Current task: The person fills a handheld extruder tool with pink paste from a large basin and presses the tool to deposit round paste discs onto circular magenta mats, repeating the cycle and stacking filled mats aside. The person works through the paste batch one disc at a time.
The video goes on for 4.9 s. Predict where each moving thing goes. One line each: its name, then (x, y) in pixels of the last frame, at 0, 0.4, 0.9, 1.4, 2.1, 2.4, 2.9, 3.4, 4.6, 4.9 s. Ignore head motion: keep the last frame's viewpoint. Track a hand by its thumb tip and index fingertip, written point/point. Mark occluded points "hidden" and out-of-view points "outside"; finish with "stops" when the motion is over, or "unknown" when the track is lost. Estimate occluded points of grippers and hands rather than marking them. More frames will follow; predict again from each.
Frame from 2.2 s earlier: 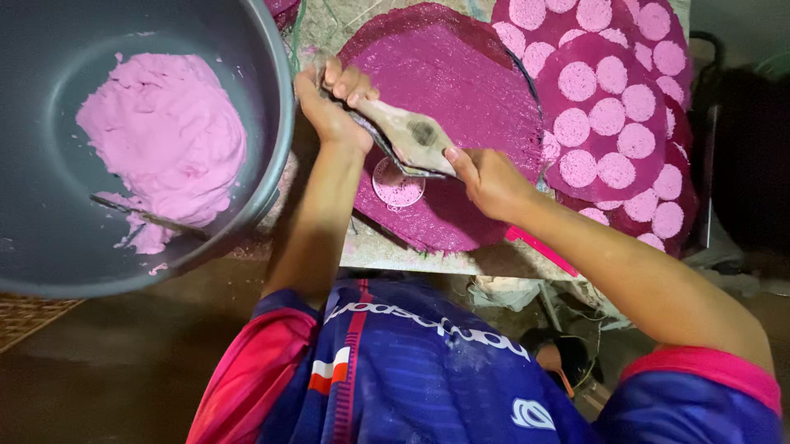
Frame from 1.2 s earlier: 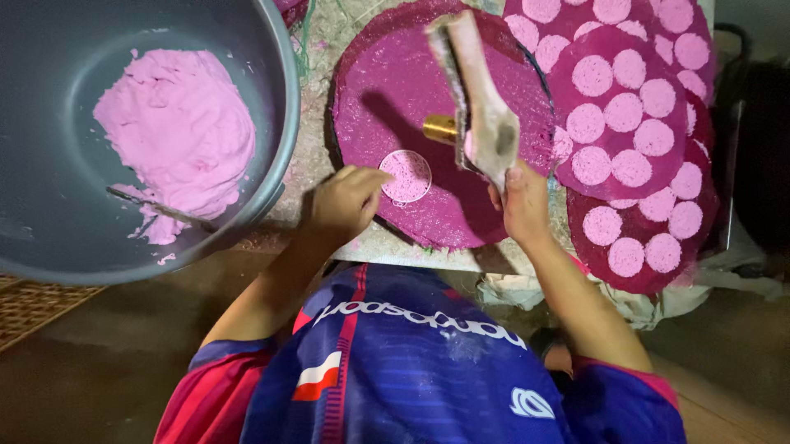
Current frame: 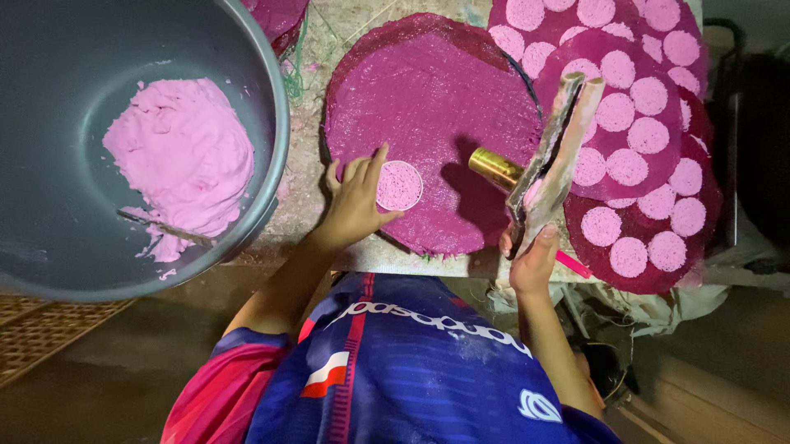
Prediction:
wooden extruder press with brass nozzle: (543, 179) (541, 182) (493, 151) (164, 24) (120, 98) (185, 265) (222, 269) (209, 154) (220, 175) (215, 176)
white ring mold: (397, 185) (390, 144) (388, 111) stops
left hand: (401, 216)/(380, 144) (402, 187)/(375, 108) (470, 182)/(453, 86) unknown
right hand: (554, 226)/(515, 221) (556, 222)/(499, 233) (525, 186)/(469, 224) (211, 58)/(259, 47) (178, 138)/(213, 105) (196, 278)/(189, 205) (259, 280)/(284, 248) (257, 109)/(235, 73) (249, 165)/(195, 186) (238, 187)/(201, 197)

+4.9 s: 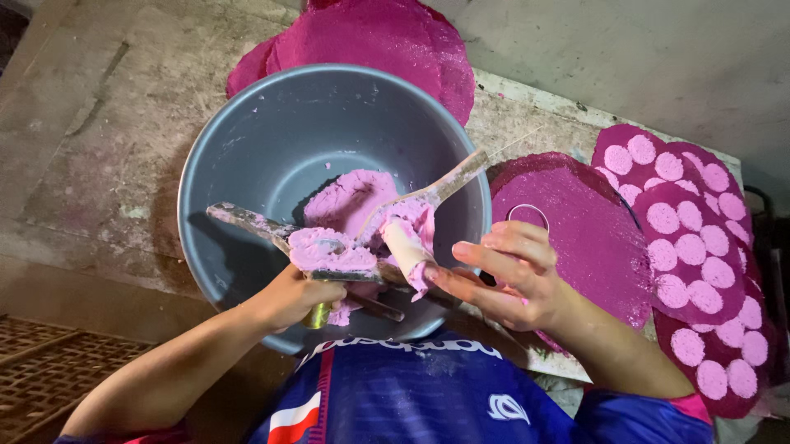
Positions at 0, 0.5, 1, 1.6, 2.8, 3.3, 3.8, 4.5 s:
wooden extruder press with brass nozzle: (358, 249) (352, 242) (346, 246) (359, 259) (250, 205) (244, 201) (316, 228) (306, 195)
thin paste spatula: (368, 303) (368, 303) (368, 303) (368, 303) (345, 253) (391, 285) (416, 259) (353, 230)
left hand: (343, 291)/(356, 278) (341, 279)/(347, 263) (343, 246)/(324, 206) (350, 259)/(343, 228) (285, 216)/(247, 169) (283, 206)/(230, 168) (320, 240)/(302, 185) (326, 224)/(314, 183)
right hand: (447, 273)/(434, 280) (509, 183)/(506, 183) (505, 224)/(500, 204) (511, 297)/(500, 282) (371, 271)/(362, 250) (420, 294)/(411, 286) (478, 268)/(453, 248) (412, 252)/(399, 229)

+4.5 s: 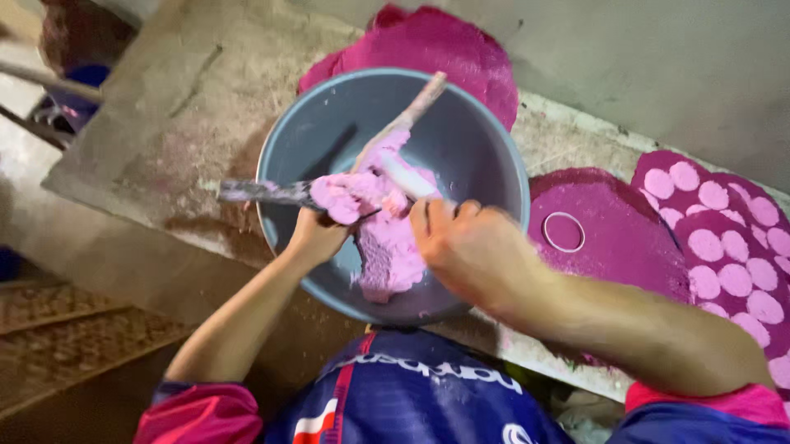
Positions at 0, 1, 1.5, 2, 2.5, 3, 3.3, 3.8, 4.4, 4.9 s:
wooden extruder press with brass nozzle: (352, 183) (332, 152) (329, 143) (356, 171) (328, 180) (301, 154) (317, 139) (314, 120) (322, 147) (393, 204)
thin paste spatula: (397, 203) (413, 176) (396, 175) (417, 201) (410, 194) (398, 161) (366, 193) (358, 207) (422, 151) (400, 270)
left hand: (366, 212)/(360, 173) (361, 173)/(343, 142) (355, 165)/(333, 127) (354, 188)/(341, 130) (350, 207)/(337, 155) (334, 178)/(323, 153) (338, 160)/(328, 138) (326, 155)/(321, 133) (316, 199)/(325, 161) (367, 254)/(390, 226)
right hand: (448, 235)/(438, 212) (430, 218)/(423, 191) (422, 209)/(417, 193) (439, 210)/(430, 203) (463, 228)/(455, 213) (441, 206)/(430, 183) (389, 219)/(381, 188) (402, 221)/(398, 205) (440, 179)/(435, 158) (506, 203)/(473, 142)

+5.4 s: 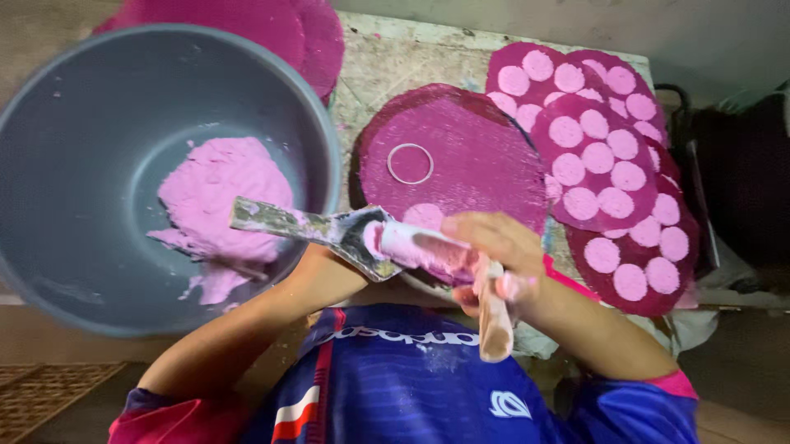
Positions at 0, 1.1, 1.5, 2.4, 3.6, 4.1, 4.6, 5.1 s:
wooden extruder press with brass nozzle: (401, 247) (494, 235) (537, 249) (453, 246) (452, 194) (443, 206) (450, 193) (559, 203)
white ring mold: (410, 164) (410, 164) (410, 164) (410, 164) (410, 164) (410, 164) (410, 164) (427, 217)
round magenta mat: (451, 183) (425, 187) (437, 190) (457, 175) stops
left hand: (401, 261)/(399, 235) (354, 175)/(328, 152) (378, 242)/(351, 203) (384, 158)/(434, 152) (370, 129)/(389, 130) (371, 135)/(383, 137) (373, 119)/(387, 123) (427, 255)/(427, 190)
right hand: (452, 264)/(468, 215) (494, 332)/(472, 274) (518, 328)/(505, 272) (526, 291)/(467, 289) (495, 219)/(505, 254) (486, 224)/(485, 263) (487, 216)/(490, 246) (592, 262)/(542, 217)

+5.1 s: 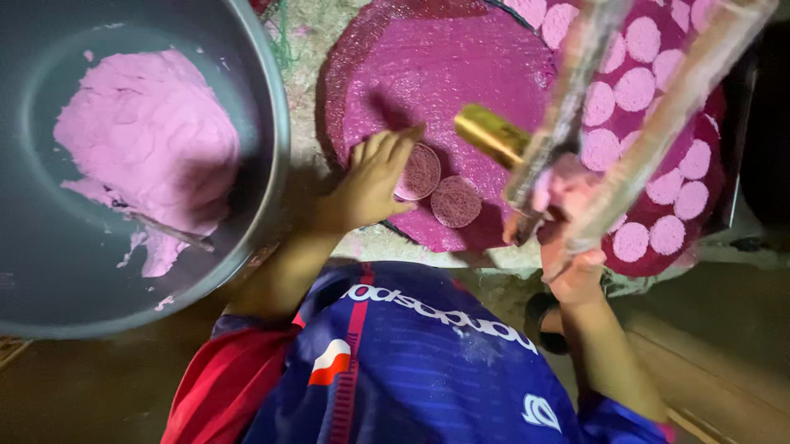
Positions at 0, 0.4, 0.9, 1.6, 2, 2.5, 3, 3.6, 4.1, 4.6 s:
wooden extruder press with brass nozzle: (574, 173) (619, 193) (596, 193) (447, 188) (411, 143) (431, 132) (430, 143) (423, 119) (470, 96) (540, 122)
white ring mold: (412, 171) (401, 113) (403, 169) (403, 169) (403, 169) (403, 169) (403, 169) (403, 169) (403, 169) (406, 162)
round magenta mat: (451, 130) (451, 130) (470, 134) stops
left hand: (413, 201)/(417, 126) (397, 128)/(361, 47) (387, 184)/(387, 161) (336, 70)/(409, 63) (292, 42)/(325, 66) (329, 33)/(350, 59) (332, 46)/(352, 71) (314, 44)/(361, 59) (366, 142)/(344, 106) (414, 172)/(353, 122)
right hand: (597, 256)/(550, 181) (639, 272)/(571, 214) (607, 264)/(544, 217) (502, 203)/(472, 233) (457, 168)/(468, 203) (467, 158)/(479, 156) (468, 159)/(478, 183) (464, 145)/(469, 142) (499, 147)/(478, 137) (554, 180)/(513, 157)

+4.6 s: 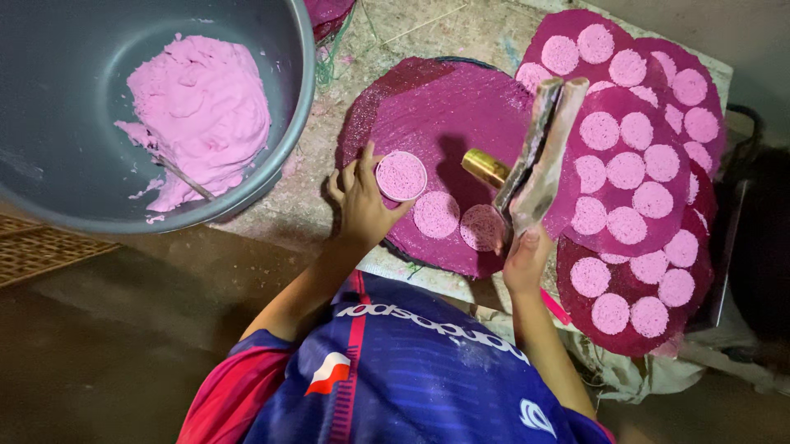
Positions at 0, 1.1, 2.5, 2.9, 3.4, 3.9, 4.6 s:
wooden extruder press with brass nozzle: (533, 179) (575, 190) (146, 287) (140, 157) (86, 71) (55, 74) (45, 70)
white ring mold: (401, 176) (428, 121) stops
thin paste spatula: (179, 175) (179, 175) (179, 175) (179, 175) (239, 173) (178, 62) (176, 74)
left hand: (414, 203)/(368, 142) (363, 142)/(324, 73) (127, 260)/(157, 246) (114, 203)/(157, 190) (119, 94)/(93, 74) (92, 87)/(39, 50) (83, 83)/(28, 44)
right hand: (538, 232)/(507, 209) (573, 246)/(536, 218) (177, 290)/(214, 266) (203, 63)/(178, 53) (239, 172)/(243, 160) (228, 94)/(215, 82) (259, 141)/(268, 141)

